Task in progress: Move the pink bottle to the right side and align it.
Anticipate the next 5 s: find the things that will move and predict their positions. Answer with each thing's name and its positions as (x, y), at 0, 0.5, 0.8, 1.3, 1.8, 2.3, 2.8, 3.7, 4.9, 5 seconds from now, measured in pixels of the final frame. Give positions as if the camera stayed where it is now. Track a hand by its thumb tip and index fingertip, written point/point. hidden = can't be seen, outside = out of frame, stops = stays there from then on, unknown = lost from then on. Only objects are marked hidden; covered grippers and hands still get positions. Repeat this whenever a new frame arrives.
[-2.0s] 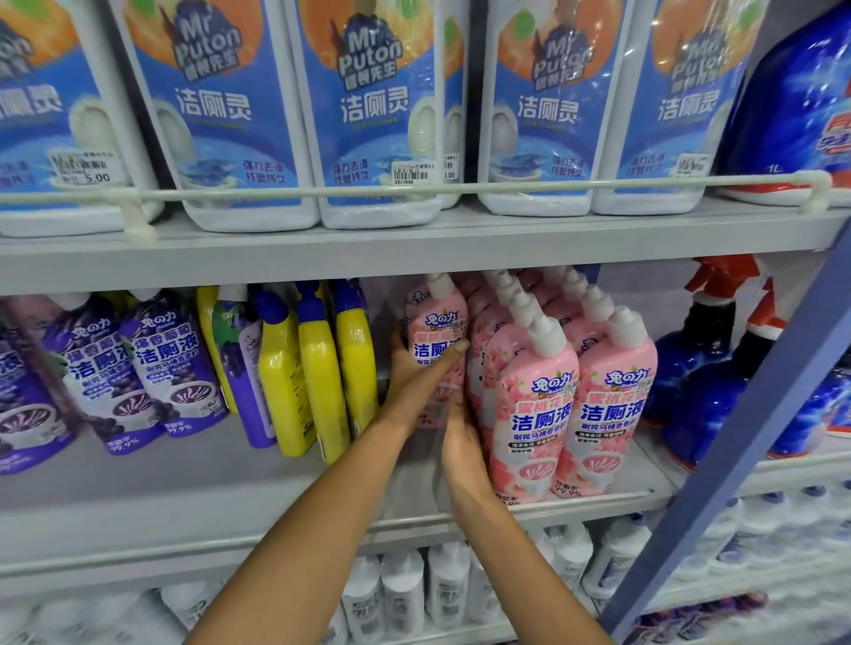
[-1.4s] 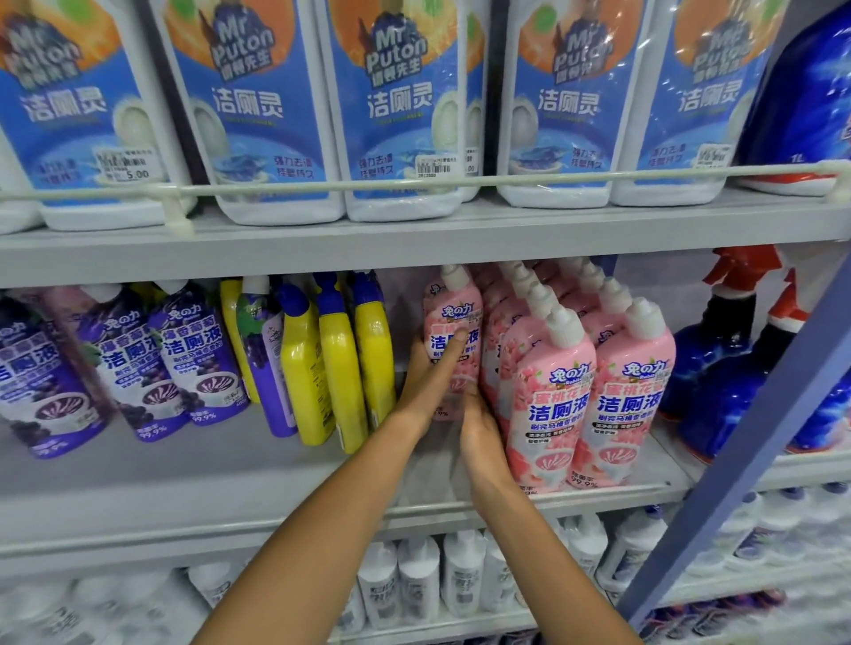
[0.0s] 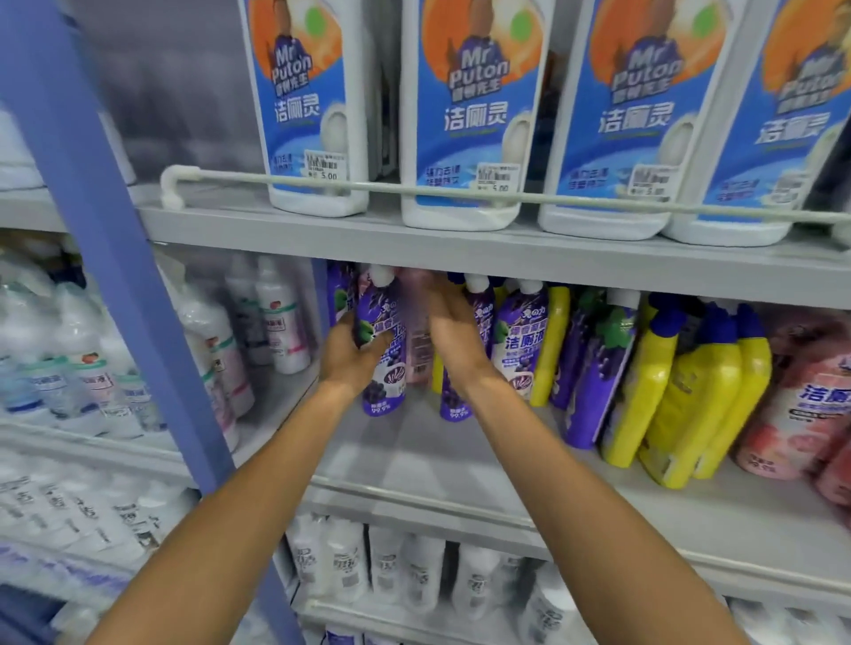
pink bottle with white cap: (418, 326) (416, 295) (414, 302) (466, 370) (481, 367) (484, 363) (502, 380) (828, 464) (831, 378) (826, 372)
pink bottle with white cap: hidden (368, 305) (368, 305) (368, 305) (379, 320) (373, 323) (403, 375) (747, 443) outside outside
purple grape-label bottle: (382, 342) (332, 345) (328, 338) (396, 334) (402, 323) stops
left hand: (390, 337)/(378, 328) (340, 338)/(322, 334) (340, 338)/(317, 333) (412, 330)/(395, 324) (375, 278)/(376, 281) (392, 304)/(375, 287) (420, 353)/(408, 338) (750, 455)/(720, 405) outside/(835, 400) (831, 388)/(834, 403)
right hand: (421, 279)/(412, 278) (397, 290)/(445, 279) (410, 314)/(433, 276) (456, 370)/(482, 319) (471, 365)/(505, 319) (471, 366)/(509, 318) (486, 400)/(507, 366) outside outside outside

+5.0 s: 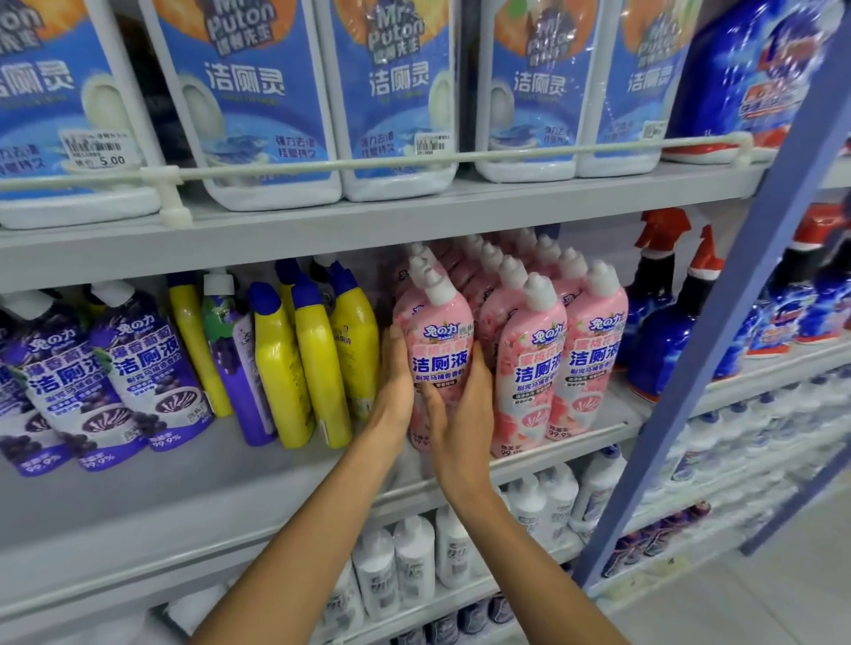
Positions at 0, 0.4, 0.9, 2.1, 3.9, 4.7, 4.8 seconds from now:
left hand: (400, 321)/(430, 329) (409, 340)/(425, 342) (405, 333)/(431, 336) (408, 324)/(440, 331) (420, 294)/(403, 294) (464, 333)/(425, 318) (464, 333)/(427, 315)
right hand: (431, 381)/(478, 341) (436, 403)/(474, 361) (439, 407)/(474, 364) (461, 361)/(469, 325) (600, 265)/(564, 275) (611, 325)/(578, 312) (610, 326)/(579, 312)

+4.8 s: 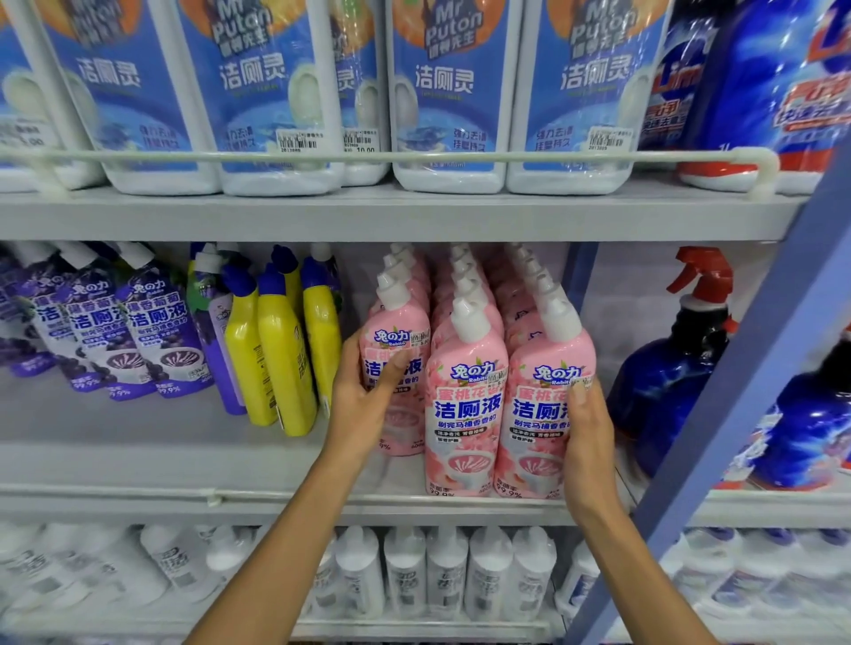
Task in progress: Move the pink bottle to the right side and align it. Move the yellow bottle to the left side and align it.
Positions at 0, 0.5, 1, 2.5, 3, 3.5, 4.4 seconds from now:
yellow bottle with blue cap: (250, 350) (250, 350) (250, 350) (244, 341) (252, 348) (124, 388) outside
yellow bottle with blue cap: (323, 335) (323, 335) (323, 335) (317, 345) (335, 353) (212, 384) outside
left hand: (406, 351)/(383, 326) (393, 349)/(343, 322) (474, 435)/(423, 378) (245, 337)/(236, 319) (245, 352)/(231, 344) (108, 406)/(97, 373) outside
right hand: (572, 379)/(562, 356) (570, 384)/(560, 359) (567, 390)/(563, 365) (288, 291)/(332, 273) (298, 354)/(315, 355) (163, 381)/(168, 390) outside

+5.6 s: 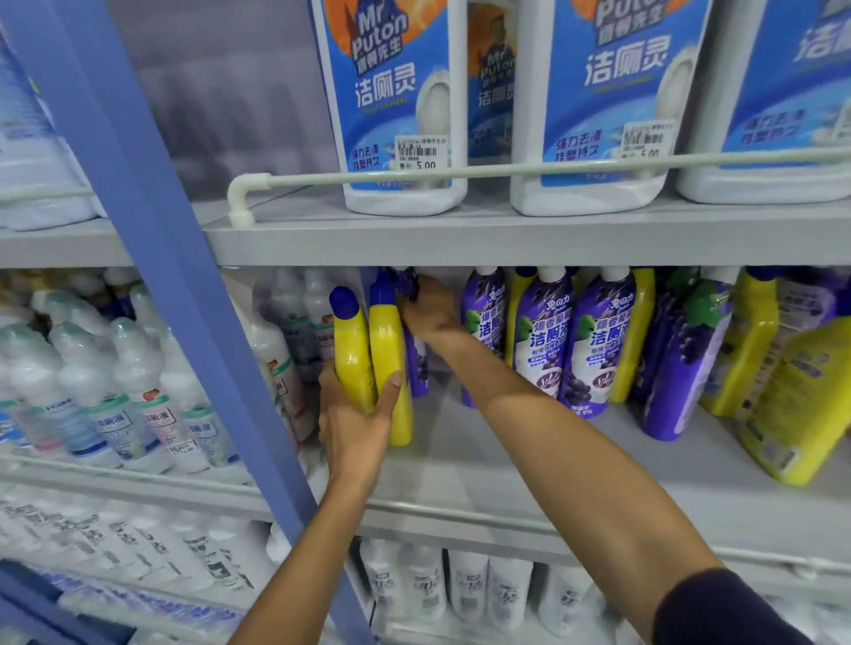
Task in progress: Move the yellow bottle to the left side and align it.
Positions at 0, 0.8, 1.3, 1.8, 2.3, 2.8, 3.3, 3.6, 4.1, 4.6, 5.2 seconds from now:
purple grape-label bottle: (483, 326) (483, 326) (482, 334) (527, 386) (632, 403) (611, 391) (622, 400) (670, 399) (652, 404) stops
purple grape-label bottle: (414, 332) (592, 387) (593, 386) (611, 395) (705, 412) (718, 410) stops
yellow bottle with blue cap: (352, 359) (401, 324) (405, 334) stops
yellow bottle with blue cap: (390, 359) (434, 332) stops
yellow bottle with blue cap: (802, 396) (802, 396) (802, 396) (802, 396) (802, 396) (811, 384) outside outside outside outside outside
yellow bottle with blue cap: (742, 343) (742, 343) (742, 343) (742, 343) (742, 343) (742, 343) (742, 343) (742, 343) (759, 343) (743, 346) (815, 391)
left hand: (395, 372)/(349, 366) (436, 336)/(405, 330) (500, 327)/(475, 307) (560, 396)/(526, 382) (695, 417)/(655, 392) (688, 417)/(664, 394) (736, 370)/(690, 356) outside/(829, 290) (821, 284)/(758, 287) (791, 337)/(747, 346) outside/(847, 393)
right hand: (390, 288)/(402, 295) (590, 359)/(602, 356) (587, 366)/(607, 336) (599, 402)/(624, 368) (702, 420)/(717, 374) (802, 359)/(827, 354) outside outside outside outside outside

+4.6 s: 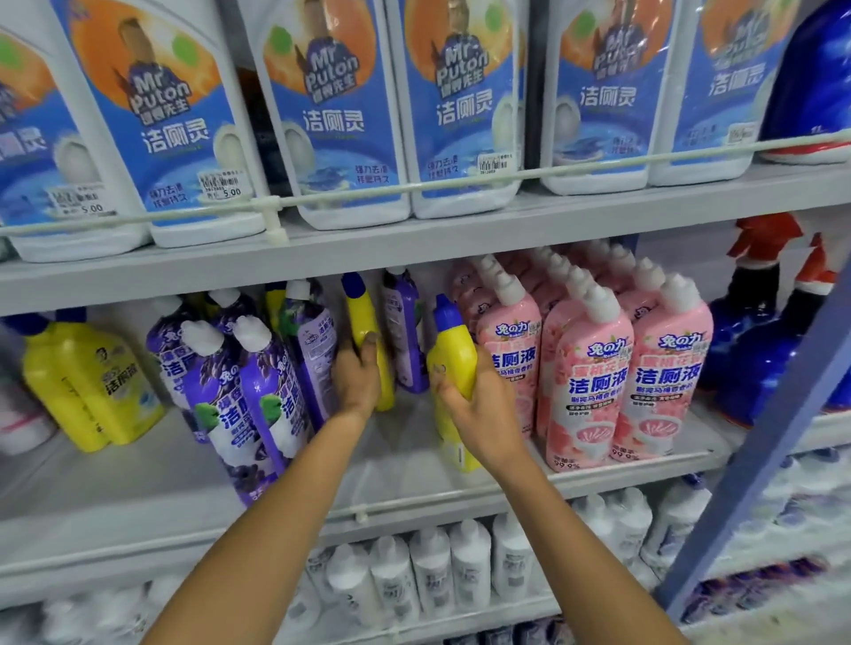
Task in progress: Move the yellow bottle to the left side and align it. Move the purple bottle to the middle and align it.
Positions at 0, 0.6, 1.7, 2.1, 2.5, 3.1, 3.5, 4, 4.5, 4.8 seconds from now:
purple grape-label bottle: (226, 412) (226, 412) (226, 412) (226, 412) (226, 412) (199, 418) (229, 408) (302, 373) (220, 371) (220, 371)
purple grape-label bottle: (275, 396) (275, 396) (275, 396) (275, 396) (275, 396) (266, 412) (312, 404) (375, 368) (375, 367) (368, 369)
purple grape-label bottle: (178, 362) (178, 362) (178, 362) (178, 362) (178, 362) (178, 362) (178, 362) (178, 362) (172, 364) (192, 373)
yellow bottle with blue cap: (455, 386) (437, 382) (80, 408) (78, 399) (69, 399) (52, 406) stops
yellow bottle with blue cap: (368, 343) (354, 376) (23, 415) (27, 407) stops
left hand: (372, 333)/(365, 343) (364, 389)/(351, 375) (13, 428)/(9, 421) (1, 412)/(24, 415) (6, 411)/(25, 408) (205, 410)/(219, 370) (256, 402)/(257, 363) (341, 368)/(334, 344) (166, 337)/(140, 320) (180, 377)/(158, 367)
right hand: (437, 369)/(459, 346) (414, 399)/(428, 382) (32, 431)/(81, 413) (42, 423)/(91, 404) (33, 436)/(85, 412) (228, 393)/(271, 362) (279, 408)/(296, 387) (352, 367)/(371, 357) (357, 369)/(372, 357) (349, 368)/(368, 351)

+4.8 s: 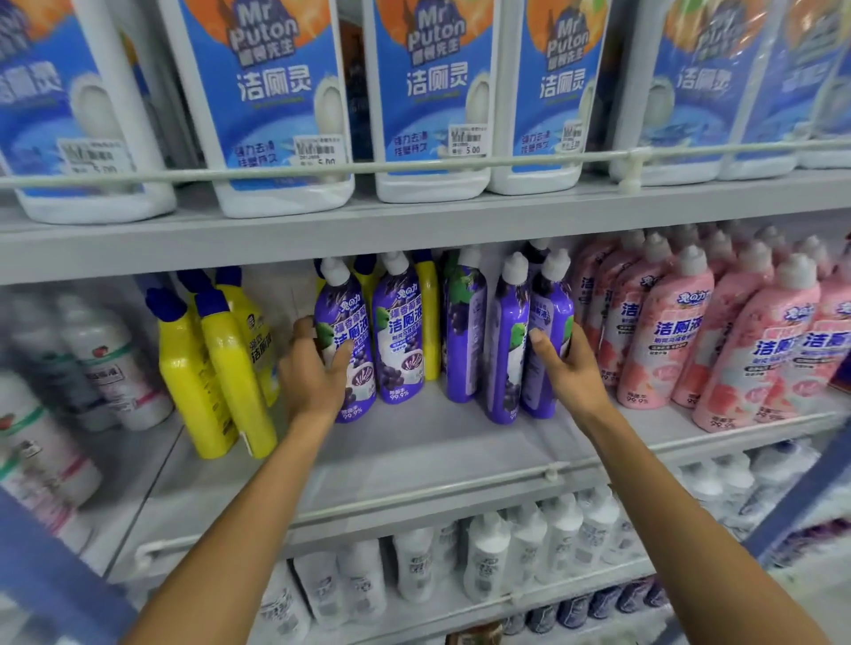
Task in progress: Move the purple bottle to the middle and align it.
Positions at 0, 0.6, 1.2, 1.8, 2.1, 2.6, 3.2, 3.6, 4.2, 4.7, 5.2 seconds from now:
purple grape-label bottle: (344, 342) (316, 375) (395, 359) (437, 348) stops
purple grape-label bottle: (398, 328) (393, 316) (453, 369) (487, 369) (485, 369) (461, 364) stops
yellow bottle with blue cap: (310, 318) (310, 318) (310, 318) (330, 327) (325, 341) (245, 408) (160, 416) (150, 411) (155, 409) stops
yellow bottle with blue cap: hidden (341, 316) (341, 316) (341, 316) (341, 316) (360, 327) (318, 375) (219, 407) (230, 417) stops
yellow bottle with blue cap: (428, 317) (428, 317) (428, 317) (428, 317) (428, 317) (428, 317) (428, 317) (428, 317) (408, 327) (321, 325) (270, 353)
left hand: (350, 343)/(323, 334) (319, 388)/(283, 367) (391, 372)/(371, 348) (350, 315)/(303, 303) (345, 333)/(325, 338) (276, 410)/(255, 407) (194, 415)/(171, 414) (147, 391)/(168, 380) (170, 400)/(181, 398) (173, 410)/(176, 392) (175, 412)/(180, 399)
right hand: (536, 334)/(542, 319) (354, 307)/(406, 266) (438, 360)/(476, 308) (470, 361)/(516, 311) (470, 362)/(522, 315) (343, 291)/(358, 277) (299, 354)/(328, 361) (196, 387)/(230, 377) (393, 268)/(428, 262) (293, 322)/(329, 331) (245, 315)/(275, 343)

